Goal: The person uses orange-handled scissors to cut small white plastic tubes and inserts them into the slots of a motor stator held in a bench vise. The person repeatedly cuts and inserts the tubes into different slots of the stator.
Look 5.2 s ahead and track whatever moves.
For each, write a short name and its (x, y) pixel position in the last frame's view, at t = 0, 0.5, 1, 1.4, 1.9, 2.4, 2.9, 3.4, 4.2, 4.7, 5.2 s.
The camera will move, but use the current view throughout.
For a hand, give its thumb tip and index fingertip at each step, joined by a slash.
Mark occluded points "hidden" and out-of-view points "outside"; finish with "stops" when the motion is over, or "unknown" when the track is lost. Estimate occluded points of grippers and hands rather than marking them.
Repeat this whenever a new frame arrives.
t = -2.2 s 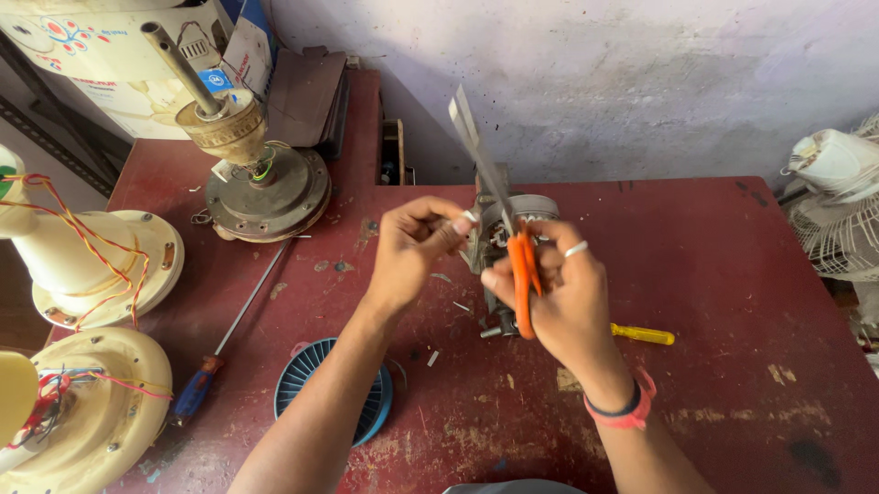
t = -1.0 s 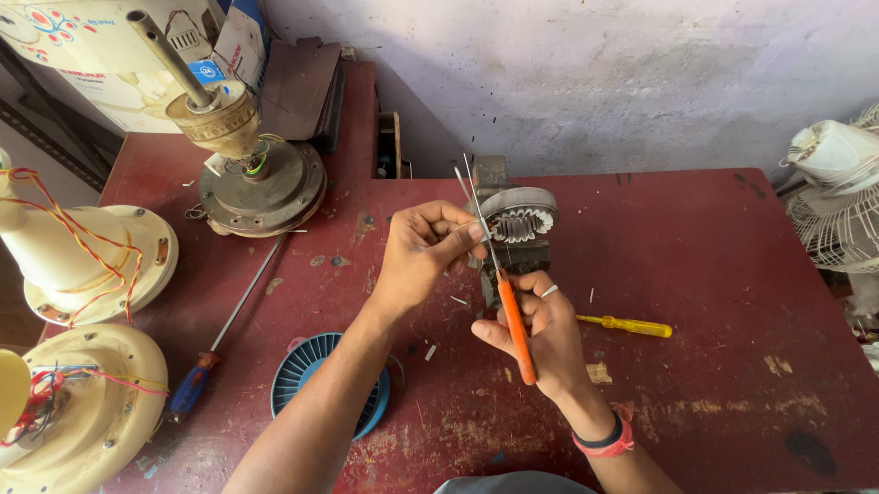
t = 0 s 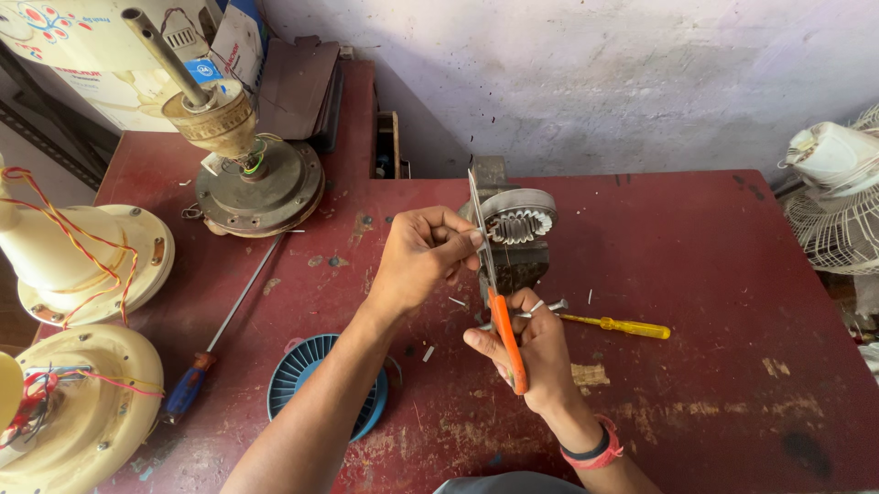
orange-handled scissors: (494, 290) (492, 292) (493, 287) (501, 281) (510, 279) (491, 280) (488, 281) (596, 253) (561, 248) (574, 227) (516, 294)
small white plastic tube piece: (481, 235) (479, 238) (484, 245) (493, 249) (473, 218) (468, 216) (471, 207) (511, 269) (507, 271) (514, 251) (486, 231)
left hand: (478, 234)/(475, 239) (477, 236)/(475, 240) (481, 245)/(478, 248) (490, 250)/(491, 252) (465, 217)/(473, 214) (454, 212)/(460, 212) (467, 216)/(460, 216) (508, 283)/(505, 268) (507, 277)/(517, 262) (512, 259)/(516, 256) (483, 233)/(489, 237)
right hand: (473, 335)/(494, 319) (469, 337)/(496, 327) (470, 329)/(493, 314) (473, 320)/(494, 303) (477, 320)/(498, 298) (465, 324)/(485, 303) (465, 321)/(486, 298) (529, 287)/(585, 247) (518, 274)/(568, 250) (526, 258)/(577, 236) (497, 348)/(513, 306)

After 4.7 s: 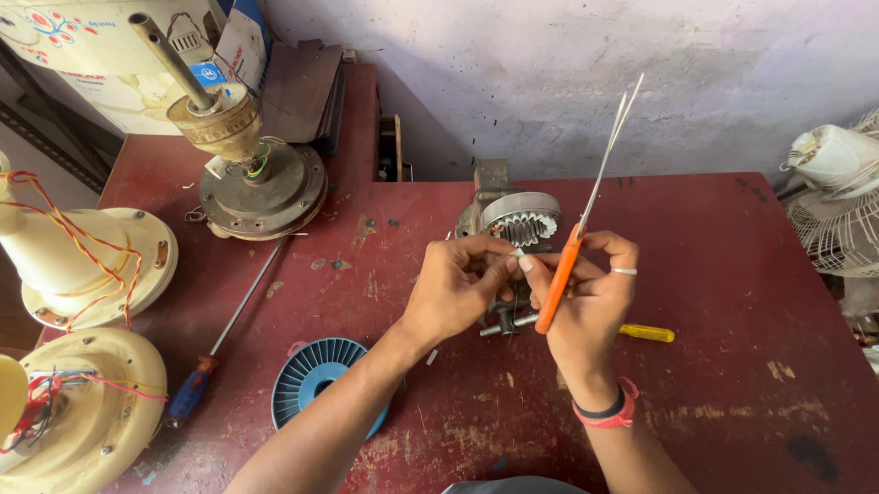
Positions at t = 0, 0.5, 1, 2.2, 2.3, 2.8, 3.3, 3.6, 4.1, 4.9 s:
orange-handled scissors: (578, 231) (520, 297) (518, 300) (508, 306) (508, 307) (503, 308) stops
small white plastic tube piece: (518, 254) (490, 234) (496, 248) (492, 254) (492, 255) (487, 256) (488, 257) (487, 258) (487, 260) (485, 269)
left hand: (516, 263)/(520, 259) (487, 236)/(492, 240) (494, 247)/(495, 257) (492, 253)/(490, 262) (491, 254)/(490, 264) (487, 256)/(485, 262) (489, 258)/(486, 264) (488, 258)/(486, 263) (485, 260)/(485, 266) (486, 269)/(484, 277)
right hand: (530, 262)/(581, 239) (501, 351)/(517, 309) (504, 348)/(515, 318) (488, 349)/(506, 328) (487, 350)/(505, 328) (483, 352)/(504, 332) (482, 352)/(504, 340) (480, 352)/(503, 338) (476, 353)/(504, 342) (475, 346)/(495, 333)

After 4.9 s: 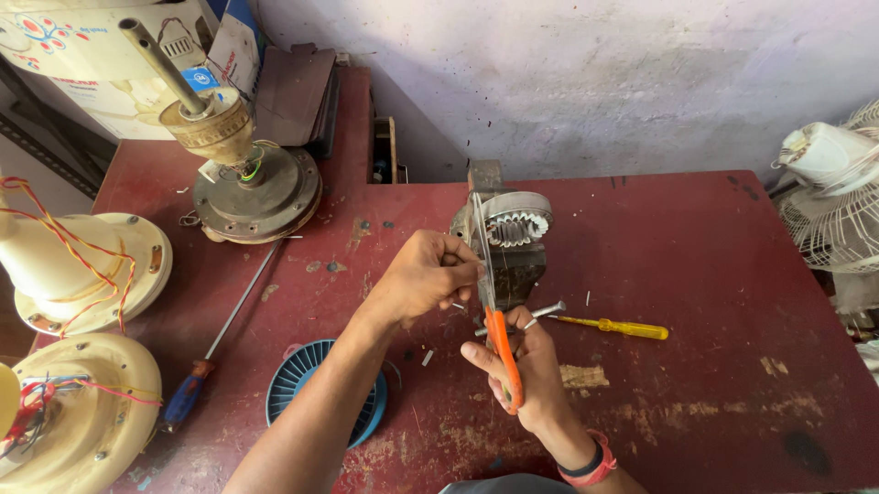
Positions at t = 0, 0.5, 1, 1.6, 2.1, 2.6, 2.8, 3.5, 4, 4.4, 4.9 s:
orange-handled scissors: (493, 307) (499, 299) (595, 288) (637, 278) (633, 272) stops
small white plastic tube piece: (479, 269) (474, 228) (468, 228) (482, 249) (495, 256) (497, 270) (501, 253) (504, 271) (500, 271) (513, 270) (510, 263)
left hand: (481, 269)/(478, 277) (468, 227)/(479, 229) (462, 226)/(468, 225) (472, 242)/(477, 235) (485, 258)/(488, 248) (488, 280)/(491, 266) (462, 237)/(461, 241) (495, 273)/(498, 270) (497, 275)/(506, 252) (503, 268)/(509, 266) (505, 267)/(511, 262)
right hand: (471, 347)/(491, 333) (475, 342)/(491, 319) (548, 332)/(576, 299) (629, 308)/(649, 295) (590, 273)/(601, 253) (502, 282)/(504, 267) (504, 264)/(508, 253) (509, 283)/(515, 273) (506, 284)/(509, 258) (516, 278)/(528, 266) (519, 272)/(539, 269)

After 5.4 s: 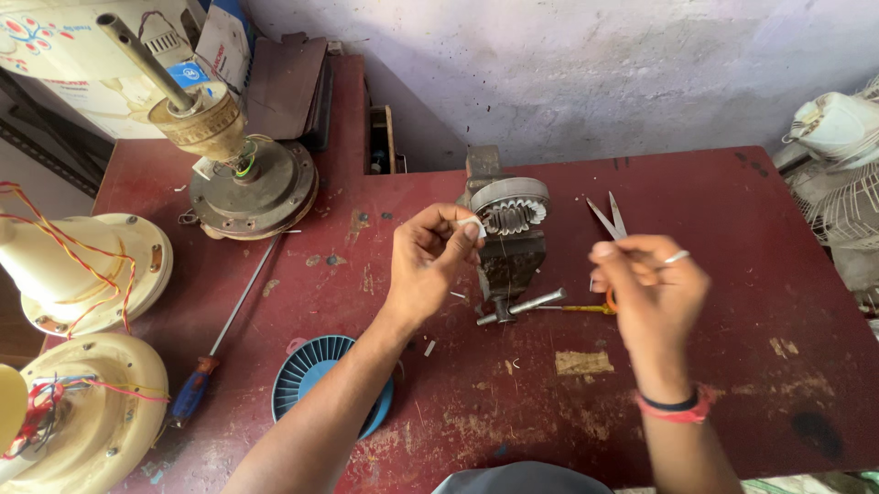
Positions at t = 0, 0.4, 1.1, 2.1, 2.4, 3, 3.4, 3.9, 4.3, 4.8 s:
orange-handled scissors: (626, 250) (634, 259) (558, 283) (492, 295) (493, 297) (492, 300) (492, 303) stops
small white plastic tube piece: (472, 225) (473, 216) (470, 221) (480, 239) (481, 240) (481, 245) stops
left hand: (474, 227)/(479, 224) (470, 218)/(476, 212) (469, 228)/(474, 214) (482, 243)/(480, 239) (483, 244)/(483, 242) (480, 249)/(481, 247) stops
right hand: (605, 251)/(611, 246) (631, 296)/(653, 283) (553, 360)/(529, 290) (482, 347)/(485, 309) (482, 347)/(484, 316) (477, 349)/(482, 327) (475, 353)/(484, 334) (473, 353)/(482, 339) stops

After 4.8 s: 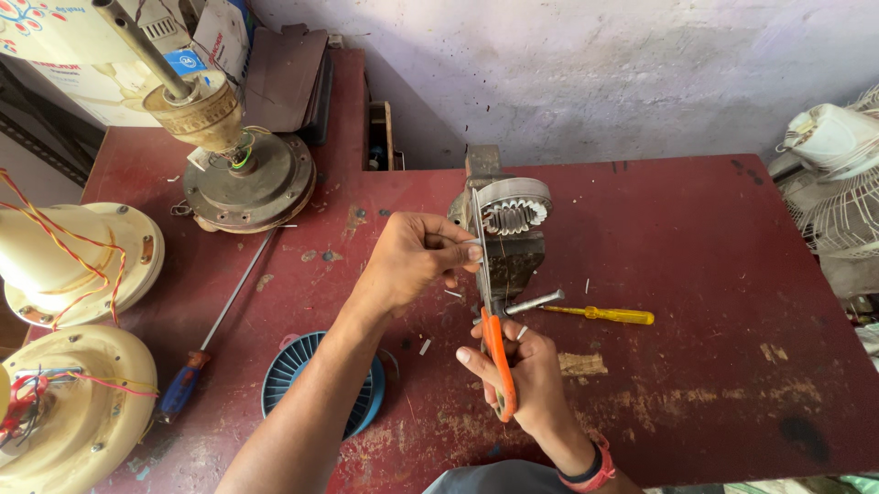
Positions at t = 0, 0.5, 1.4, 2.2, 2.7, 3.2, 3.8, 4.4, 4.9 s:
orange-handled scissors: (488, 307) (495, 296) (675, 257) (688, 289) stops
small white plastic tube piece: (475, 246) (481, 251) (474, 226) (484, 243) (495, 253) (499, 250) stops
left hand: (477, 251)/(475, 247) (486, 257)/(486, 253) (463, 226)/(475, 217) (474, 242)/(481, 239) (488, 251)/(492, 250) (493, 246)/(500, 250) (501, 248)/(498, 263) stops
right hand: (465, 353)/(475, 340) (469, 340)/(476, 327) (646, 288)/(680, 269) (660, 284)/(675, 267) (502, 260)/(504, 242) (507, 253)/(501, 254) (521, 254)/(517, 264) (510, 253)/(507, 266) (510, 253)/(507, 264)

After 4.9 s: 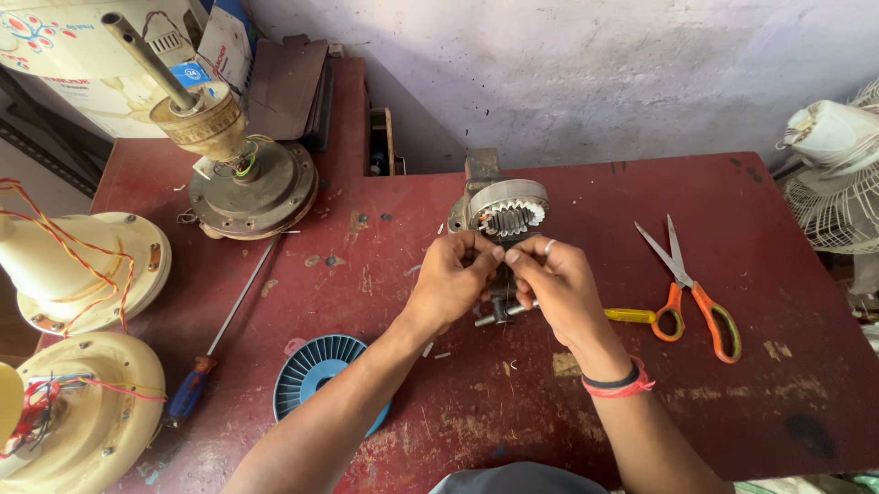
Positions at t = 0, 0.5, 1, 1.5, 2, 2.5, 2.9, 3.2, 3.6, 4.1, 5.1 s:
small white plastic tube piece: (505, 254) (512, 256) (513, 262) (519, 261) (522, 274) (522, 264) (530, 263) (533, 264) (533, 269) (526, 263) (531, 257)
left hand: (501, 250)/(498, 264) (501, 249)/(509, 254) (508, 266)/(515, 258) (512, 263)/(522, 260) (515, 273)/(529, 275) (507, 254)/(522, 269) (518, 264)/(529, 261) (521, 268)/(531, 270) (522, 271)/(537, 280) (523, 271)/(533, 269) (524, 269)/(529, 265)
right hand: (511, 255)/(508, 266) (516, 267)/(516, 249) (521, 271)/(527, 248) (530, 269)/(541, 234) (530, 281)/(542, 255) (529, 275)/(533, 257) (531, 272)/(534, 258) (530, 273)/(533, 255) (539, 273)/(540, 265) (533, 270)/(533, 263) (553, 254)/(539, 259)

